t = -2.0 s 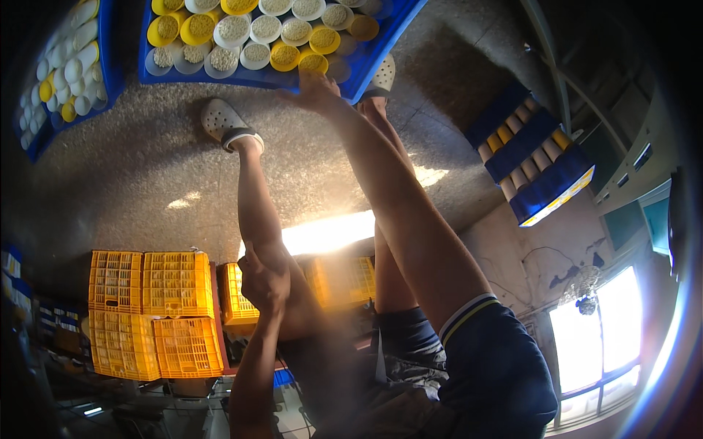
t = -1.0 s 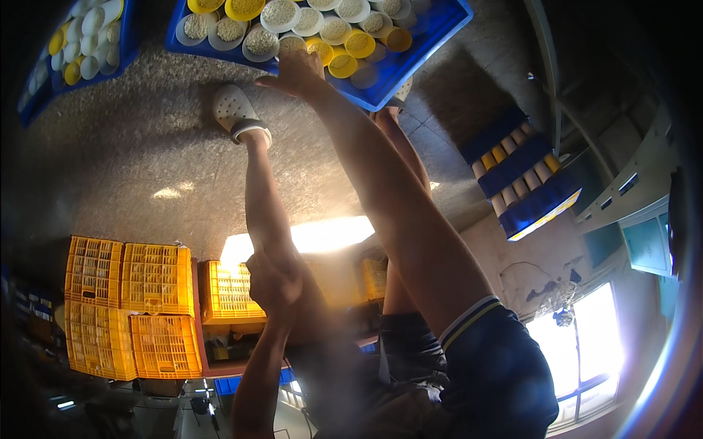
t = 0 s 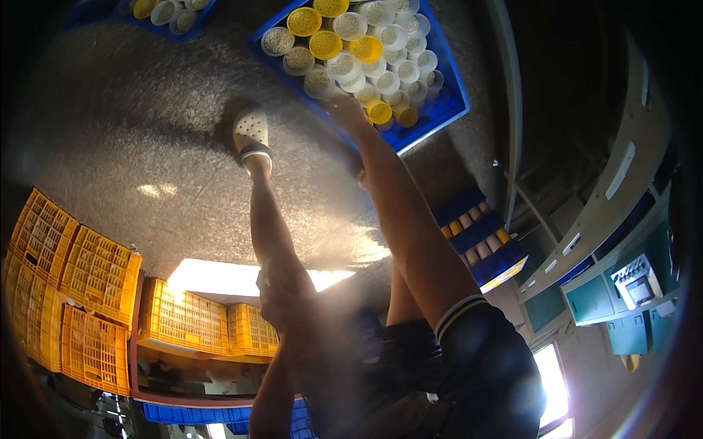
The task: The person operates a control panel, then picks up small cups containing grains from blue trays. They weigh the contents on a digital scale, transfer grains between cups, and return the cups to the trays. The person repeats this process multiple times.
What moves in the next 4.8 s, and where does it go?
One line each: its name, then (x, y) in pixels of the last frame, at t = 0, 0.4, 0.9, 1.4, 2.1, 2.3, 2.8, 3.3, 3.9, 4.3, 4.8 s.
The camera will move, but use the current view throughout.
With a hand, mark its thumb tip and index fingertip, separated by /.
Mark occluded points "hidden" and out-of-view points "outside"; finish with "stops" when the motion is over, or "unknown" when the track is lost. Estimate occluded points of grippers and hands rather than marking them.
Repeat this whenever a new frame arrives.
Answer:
translucent white cup of grains: (335, 100) (356, 128) (239, 266) (223, 172) (234, 121) (236, 115) (254, 113) (249, 119) (239, 125) (300, 152) (342, 110)
translucent white cup of grains: (298, 60) (298, 60) (298, 60) (298, 60) (298, 60) (304, 63) (305, 92) (307, 92) (301, 60) stops
left hand: (298, 273)/(265, 259) (285, 273)/(259, 266) (254, 261)/(220, 219) (253, 176)/(221, 150) (262, 132)/(236, 107) (264, 130)/(238, 103) (277, 130)/(254, 95) (275, 135)/(250, 100) (263, 141)/(240, 110) (300, 163)/(298, 128) (293, 91)/(297, 80)
right hand: (319, 104)/(325, 105) (358, 144)/(365, 143) (253, 279)/(252, 266) (304, 95)/(306, 82) (304, 85)/(302, 78) (303, 88)/(303, 87) (326, 132)/(318, 116) (322, 122)/(316, 112) (310, 84)/(307, 80) (309, 154)/(307, 138) (360, 113)/(355, 112)

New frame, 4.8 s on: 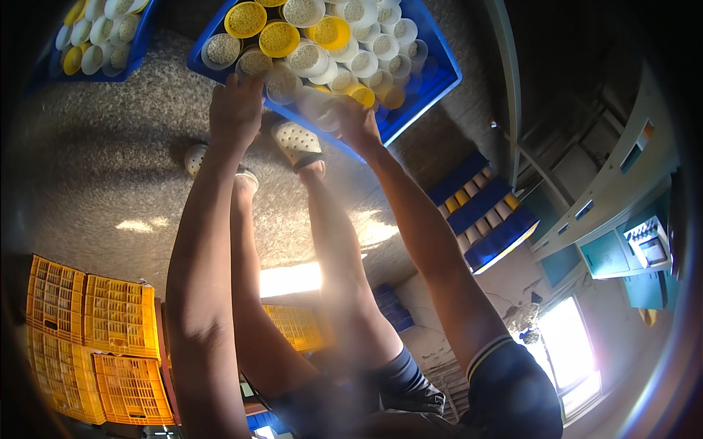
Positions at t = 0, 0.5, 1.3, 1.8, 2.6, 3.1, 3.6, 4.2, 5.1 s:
translucent white cup of grains: (316, 106) (305, 98) hidden hidden hidden hidden hidden hidden hidden
right hand: (337, 105)/(332, 104) (318, 87)/(319, 95) unknown

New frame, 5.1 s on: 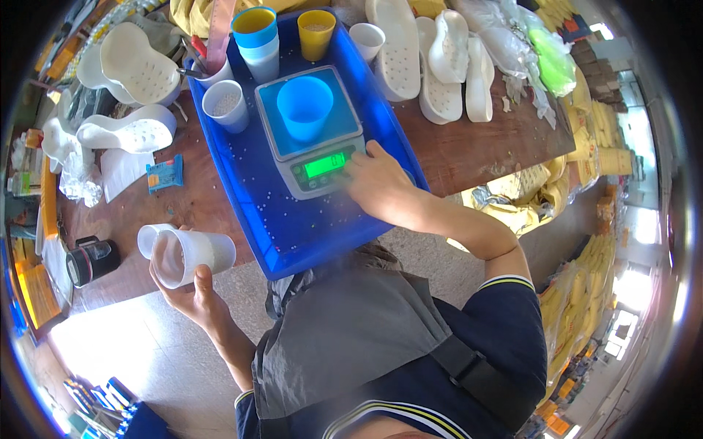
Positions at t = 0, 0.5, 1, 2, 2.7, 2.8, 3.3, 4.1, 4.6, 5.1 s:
translucent white cup of grains: (192, 256) (186, 227) (213, 170) (233, 102) hidden hidden hidden (288, 224) (283, 241) (283, 241)
yellow cup of grains: (315, 34) (315, 34) (315, 34) (315, 34) (315, 34) (315, 34) (315, 34) (315, 34) (322, 23) (368, 230)
left hand: (203, 266)/(159, 239) (205, 234)/(152, 204) (246, 183)/(195, 152) (238, 135)/(217, 85) outside outside outside (301, 246)/(285, 196) (313, 249)/(287, 189) (374, 276)/(344, 184)
right hand: (355, 188)/(347, 182) (384, 124)/(384, 106) (342, 134)/(344, 72) (354, 131)/(360, 72) (373, 109)/(368, 78) (362, 113)/(356, 81) (357, 116)/(354, 88) (352, 61)/(348, 39) (349, 18)/(348, 11) (419, 249)/(411, 243)

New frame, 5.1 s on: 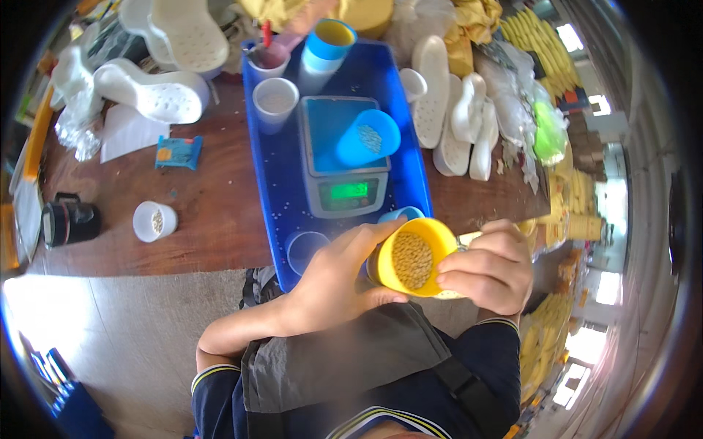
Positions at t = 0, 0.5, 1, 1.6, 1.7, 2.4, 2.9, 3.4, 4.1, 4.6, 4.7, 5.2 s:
yellow cup of grains: (415, 257) (405, 277) (415, 226) (368, 65) stops
translucent cup with a few grains: (155, 222) (155, 222) (155, 222) (155, 222) (155, 222) (157, 220) (344, 261) (438, 217) (445, 207) (299, 201) (288, 184) (285, 184)
left hand: (398, 298)/(393, 214) (407, 284)/(409, 234) (399, 272)/(390, 202) (296, 258)/(287, 230) (272, 265)/(261, 239) (185, 210)/(140, 210) (382, 272)/(334, 223) (323, 239)/(304, 197) (254, 245)/(227, 219) (322, 215)/(296, 165) (307, 200)/(292, 153) (301, 248)/(279, 203)
right hand: (453, 277)/(451, 272) (446, 297)/(450, 298) (435, 258)/(445, 241) (375, 70)/(377, 64) (380, 74)/(381, 61) (402, 175)/(426, 91) (419, 244)/(442, 182) (450, 218)/(450, 192) (448, 216)/(453, 186) (394, 195)/(410, 144) (400, 171)/(418, 126) (388, 167)/(405, 111)

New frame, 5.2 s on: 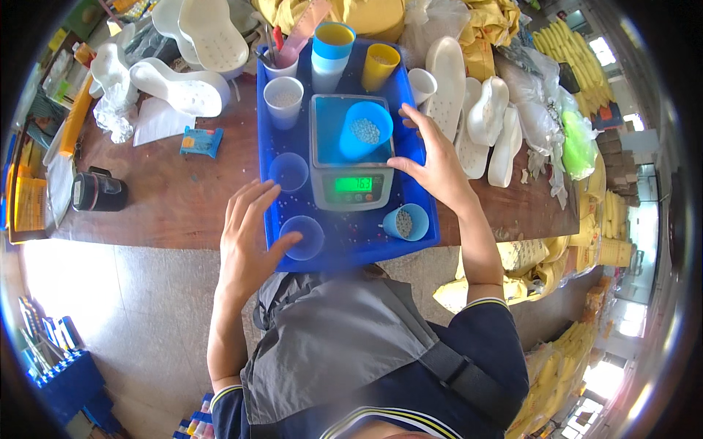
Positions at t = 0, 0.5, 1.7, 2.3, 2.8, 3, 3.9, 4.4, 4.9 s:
left hand: (296, 232)/(276, 187) (325, 254)/(299, 205) (162, 381)/(165, 382) (186, 416)/(192, 415) (139, 431)/(141, 430) outside outside outside unknown
right hand: (391, 163)/(405, 106) (392, 151)/(411, 89) (88, 328)/(87, 324) (111, 392)/(110, 389) (105, 403)/(104, 400) (113, 428)/(114, 428) (107, 434)/(107, 432) unknown

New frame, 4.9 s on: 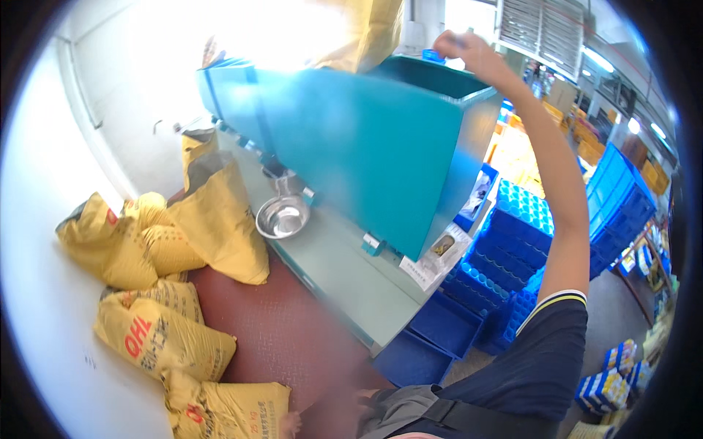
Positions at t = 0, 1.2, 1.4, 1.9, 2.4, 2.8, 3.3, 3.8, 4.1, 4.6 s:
left hand: (292, 415)/(297, 418) (278, 296)/(278, 299) (274, 308)/(273, 311) (363, 338)/(365, 339) (514, 425)/(521, 432) (561, 407)/(566, 411) (592, 375)/(597, 375) (632, 336)/(632, 340) (643, 312)/(642, 316) (650, 294)/(652, 295)
right hand: (438, 49)/(436, 52) (394, 184)/(403, 189) (391, 120)/(401, 129) (549, 311)/(542, 322) outside (572, 414)/(568, 413) (606, 377)/(604, 374) (631, 349)/(630, 345) (641, 321)/(640, 318) (647, 307)/(646, 305)

